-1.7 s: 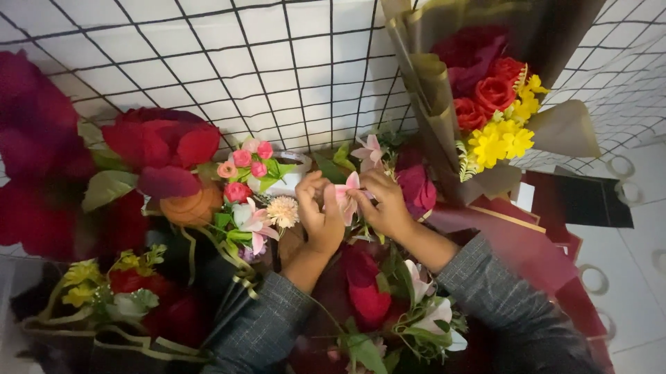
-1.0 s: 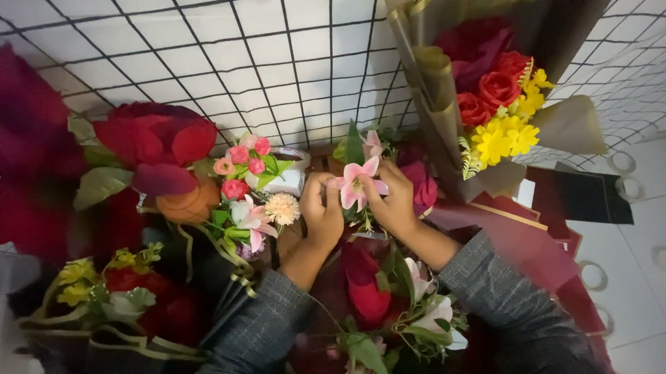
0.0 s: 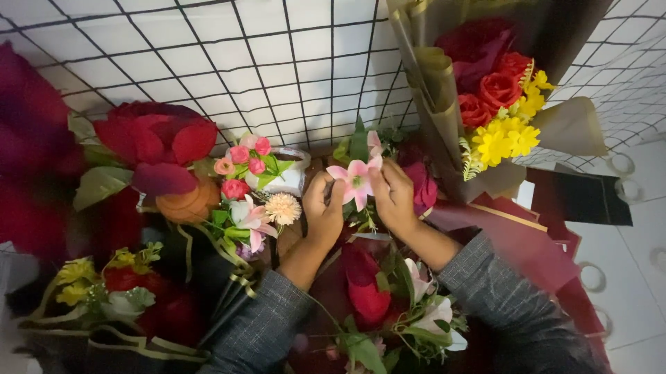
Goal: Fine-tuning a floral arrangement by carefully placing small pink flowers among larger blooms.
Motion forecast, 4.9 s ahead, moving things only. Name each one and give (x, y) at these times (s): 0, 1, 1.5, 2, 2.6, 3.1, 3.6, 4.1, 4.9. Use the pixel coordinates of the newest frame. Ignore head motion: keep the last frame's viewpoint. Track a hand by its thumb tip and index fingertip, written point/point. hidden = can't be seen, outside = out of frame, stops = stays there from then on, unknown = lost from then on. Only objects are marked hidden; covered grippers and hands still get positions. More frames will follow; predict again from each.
pink artificial lily: (357, 182) (360, 192) (360, 193) (359, 192) (357, 191) (360, 194) (360, 195) (355, 191) (355, 187)
left hand: (339, 177)/(341, 191) (354, 185)/(353, 189) (350, 183)/(353, 187) (349, 184)/(350, 187) (348, 181)/(346, 189) (354, 185)/(353, 192) (355, 189)/(355, 191) (347, 184)/(345, 189) (344, 179)/(346, 188)
right hand: (373, 168)/(370, 181) (366, 171)/(366, 182) (352, 180)/(364, 185) (349, 183)/(358, 178) (353, 183)/(362, 179) (360, 174)/(364, 183) (359, 176)/(368, 188) (352, 181)/(361, 181) (356, 175)/(363, 182)

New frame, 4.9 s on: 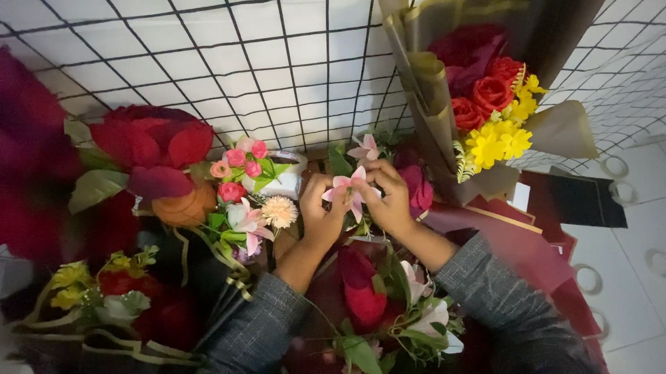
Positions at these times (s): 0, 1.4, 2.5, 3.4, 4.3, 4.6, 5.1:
right hand: (352, 178)/(359, 185) (359, 174)/(360, 188) (359, 179)/(360, 190) (355, 182)/(357, 179) (357, 179)/(356, 182) (362, 177)/(362, 162) (351, 181)/(359, 168)

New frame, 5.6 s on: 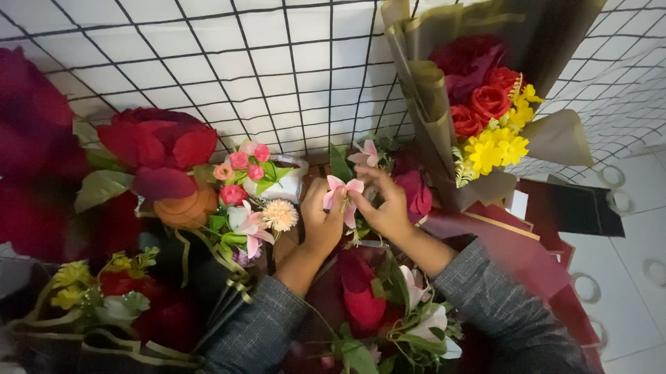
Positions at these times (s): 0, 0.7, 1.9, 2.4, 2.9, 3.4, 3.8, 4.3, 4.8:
left hand: (342, 184)/(342, 196) (344, 184)/(339, 196) (351, 190)/(346, 202) (348, 189)/(348, 198) (343, 188)/(344, 197) (349, 192)/(347, 196) (352, 196)/(352, 199) (348, 192)/(348, 194) (353, 197)/(353, 198)
right hand: (352, 191)/(359, 167) (347, 191)/(356, 171) (359, 179)/(360, 172) (353, 186)/(361, 172) (347, 191)/(353, 187) (360, 182)/(360, 190) (355, 183)/(359, 192) (348, 189)/(356, 189) (361, 179)/(355, 188)

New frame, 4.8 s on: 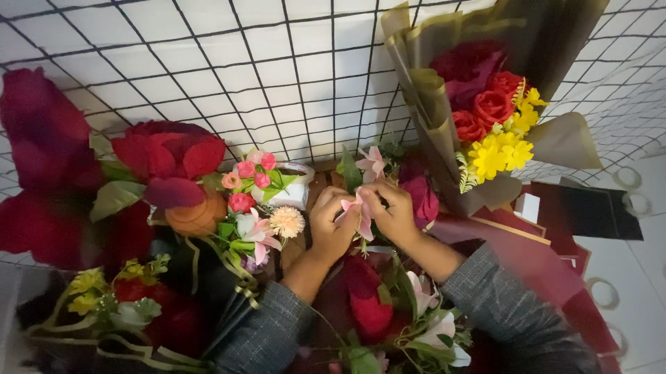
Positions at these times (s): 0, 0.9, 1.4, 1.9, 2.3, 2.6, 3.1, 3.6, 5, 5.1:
pink artificial lily: (357, 211) (349, 203) (352, 203) (352, 205) (351, 204) (353, 203) (351, 203) stops
left hand: (357, 203)/(357, 204) (347, 194)/(350, 200) (350, 195)/(352, 201) (352, 196)/(352, 199) (351, 197)/(349, 195) (352, 199)/(347, 195) (351, 196)/(349, 198) (340, 191)/(348, 201) (348, 194)/(346, 190) (349, 194)/(347, 192)
right hand: (365, 186)/(359, 194) (354, 194)/(361, 196) (357, 189)/(364, 199) (360, 189)/(366, 205) (354, 195)/(359, 195) (355, 192)/(362, 197) (354, 195)/(361, 192) stops

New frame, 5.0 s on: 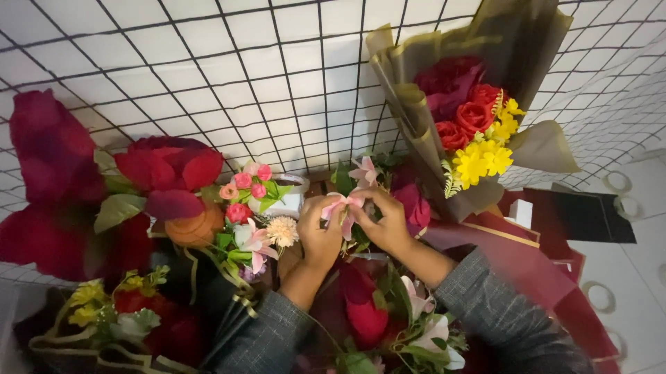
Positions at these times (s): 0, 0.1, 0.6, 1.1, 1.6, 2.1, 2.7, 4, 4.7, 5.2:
right hand: (348, 203)/(349, 194) (348, 205)/(349, 194) (351, 203)/(348, 199) (355, 200)/(357, 197) (358, 200)/(350, 202) (356, 202)/(349, 201) (366, 199)/(349, 195) (360, 196)/(362, 182) (352, 204)/(353, 194) (351, 203)/(352, 202)

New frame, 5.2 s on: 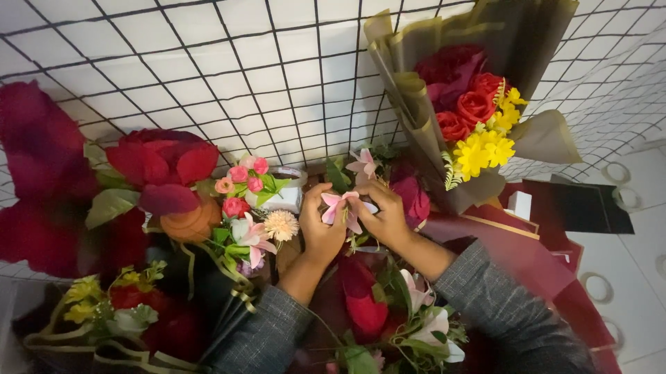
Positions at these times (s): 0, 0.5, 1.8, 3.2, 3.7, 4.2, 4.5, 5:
left hand: (344, 200)/(331, 186) (342, 198)/(330, 185) (346, 196)/(343, 196) (339, 195)/(338, 197) (340, 195)/(337, 197) (338, 195)/(336, 196) (341, 201)/(334, 189) (339, 197)/(332, 189)
right hand: (350, 196)/(351, 196) (350, 196)/(352, 196) (353, 194)/(358, 187) (347, 195)/(346, 189) (345, 199)/(342, 193) (346, 199)/(350, 180) (349, 195)/(354, 180) (347, 197)/(348, 185)

